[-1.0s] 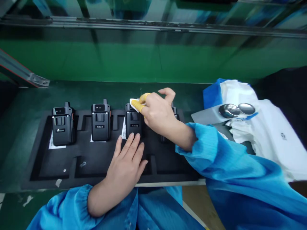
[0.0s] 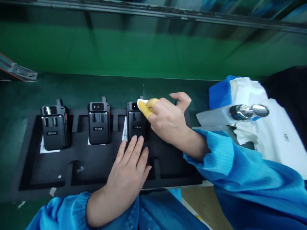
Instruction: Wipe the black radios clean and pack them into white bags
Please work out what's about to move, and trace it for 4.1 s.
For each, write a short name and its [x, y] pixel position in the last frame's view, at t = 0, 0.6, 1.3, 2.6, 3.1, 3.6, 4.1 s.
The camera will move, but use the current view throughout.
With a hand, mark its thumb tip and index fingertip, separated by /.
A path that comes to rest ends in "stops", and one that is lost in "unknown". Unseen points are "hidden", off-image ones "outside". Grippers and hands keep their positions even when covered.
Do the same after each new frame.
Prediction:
small white wipe: [141, 103] [146, 103] [139, 106] [132, 125] [149, 124] [157, 119] [97, 105]
left hand: [148, 162]/[147, 149] [149, 162]/[147, 149] [148, 162]/[147, 149] [145, 165]/[144, 150] [146, 166]/[144, 150] [145, 167]/[146, 153] [103, 159]/[107, 147]
right hand: [149, 108]/[145, 114] [157, 107]/[151, 112] [147, 108]/[143, 113] [142, 133]/[140, 134] [157, 130]/[152, 133] [164, 126]/[158, 128] [102, 103]/[106, 109]

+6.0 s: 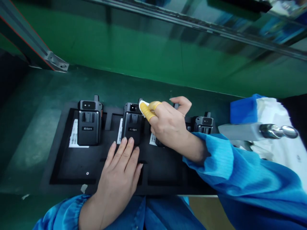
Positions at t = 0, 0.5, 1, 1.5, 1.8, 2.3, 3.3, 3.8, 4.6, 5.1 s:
small white wipe: [143, 105] [145, 104] [147, 117] [144, 125] [134, 108] [86, 105] [107, 106] [88, 127] [106, 124] [100, 102]
left hand: [138, 162]/[139, 148] [138, 162]/[139, 149] [139, 164]/[139, 151] [139, 164]/[139, 151] [127, 166]/[127, 154] [100, 157]/[99, 145] stops
right hand: [152, 113]/[148, 120] [155, 111]/[148, 115] [157, 125]/[150, 127] [153, 134]/[150, 136] [142, 115]/[135, 116] [88, 105]/[95, 113] [108, 110]/[111, 114] [89, 134]/[97, 137] [107, 132]/[110, 137] [103, 107]/[104, 113]

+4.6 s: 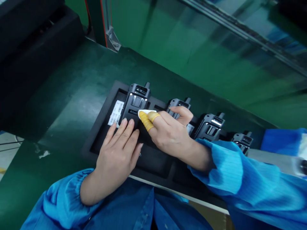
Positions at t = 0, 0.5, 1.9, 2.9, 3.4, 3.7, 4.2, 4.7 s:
black radio: [134, 105] [134, 105] [142, 103] [140, 95] [129, 94] [132, 97] stops
black radio: [176, 112] [176, 112] [176, 112] [176, 112] [176, 112] [176, 112] [175, 120] [180, 113]
black radio: [209, 130] [209, 130] [209, 130] [209, 130] [209, 130] [209, 130] [203, 131] [220, 129]
black radio: [240, 143] [240, 143] [240, 143] [244, 145] [245, 145] [247, 149] stops
small white wipe: [143, 113] [143, 89] [245, 173] [264, 182] [275, 187] stops
left hand: [139, 143]/[139, 131] [138, 143]/[139, 132] [153, 129]/[130, 93] [124, 98]/[140, 100] [114, 99]/[129, 107] [122, 121]/[111, 103] [176, 140]/[176, 106] [178, 108]/[187, 118]
right hand: [153, 121]/[149, 126] [152, 95]/[145, 101] [263, 187]/[249, 176] unknown

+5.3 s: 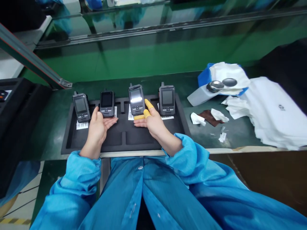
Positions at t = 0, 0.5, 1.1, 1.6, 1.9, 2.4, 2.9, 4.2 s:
small white wipe: [219, 116] [219, 116] [225, 108] [211, 83] [161, 91] [162, 89] [169, 101] [131, 93]
left hand: [99, 111]/[97, 106] [111, 115]/[99, 105] [166, 134]/[170, 129] [176, 136]/[175, 123] [174, 136]/[171, 121] [175, 136]/[173, 123] [175, 135]/[173, 124] [149, 134]/[145, 124]
right hand: [144, 113]/[145, 101] [143, 121]/[143, 103] [238, 112]/[227, 109] [219, 87]/[206, 85] [168, 91]/[161, 95] [169, 91]/[162, 97] [176, 102]/[168, 103] [137, 94]/[135, 97]

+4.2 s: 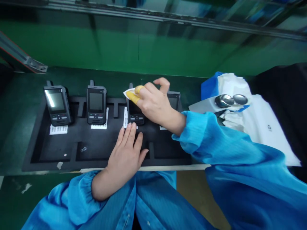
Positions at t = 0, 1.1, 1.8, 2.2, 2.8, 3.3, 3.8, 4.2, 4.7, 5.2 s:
small white wipe: [129, 93] [128, 109] [86, 106] [98, 114] [89, 118] [51, 95] [54, 114] [50, 117] [60, 96] [44, 89]
left hand: [145, 147]/[141, 133] [129, 146]/[129, 139] [107, 140]/[106, 128] [106, 140]/[104, 128] [106, 140]/[105, 130] [77, 139]/[73, 127] [79, 139]/[75, 128] [77, 139]/[73, 127] [78, 139]/[75, 127] [78, 138]/[73, 125]
right hand: [137, 97]/[132, 99] [139, 113]/[130, 114] [96, 107]/[98, 109] [107, 118]/[104, 116] [99, 119]/[97, 119] [64, 99]/[70, 103] [61, 109]/[70, 112] [57, 116]/[71, 122] [73, 100]/[74, 103] [58, 87]/[61, 94]

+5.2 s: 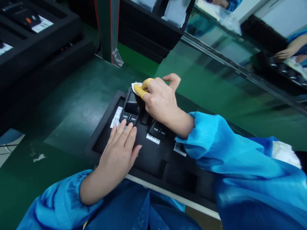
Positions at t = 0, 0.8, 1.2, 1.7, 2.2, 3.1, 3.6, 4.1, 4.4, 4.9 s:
small white wipe: [136, 87] [142, 92] [143, 93] [131, 88] [218, 95] [161, 117] [172, 153] [268, 198] [252, 187] [252, 187]
left hand: [138, 143]/[136, 128] [141, 144]/[138, 128] [141, 143]/[138, 127] [140, 143]/[137, 126] [139, 144]/[138, 126] [159, 156]/[161, 140] [155, 154]/[170, 144] [183, 178]/[223, 185] [189, 179]/[234, 192] [190, 175]/[192, 171]
right hand: [144, 89]/[135, 93] [145, 90]/[142, 101] [146, 92]/[143, 101] [139, 90]/[137, 100] [241, 100]/[216, 94] [176, 125]/[164, 122] [200, 172]/[187, 169] [295, 217]/[278, 210] outside/[301, 204] outside

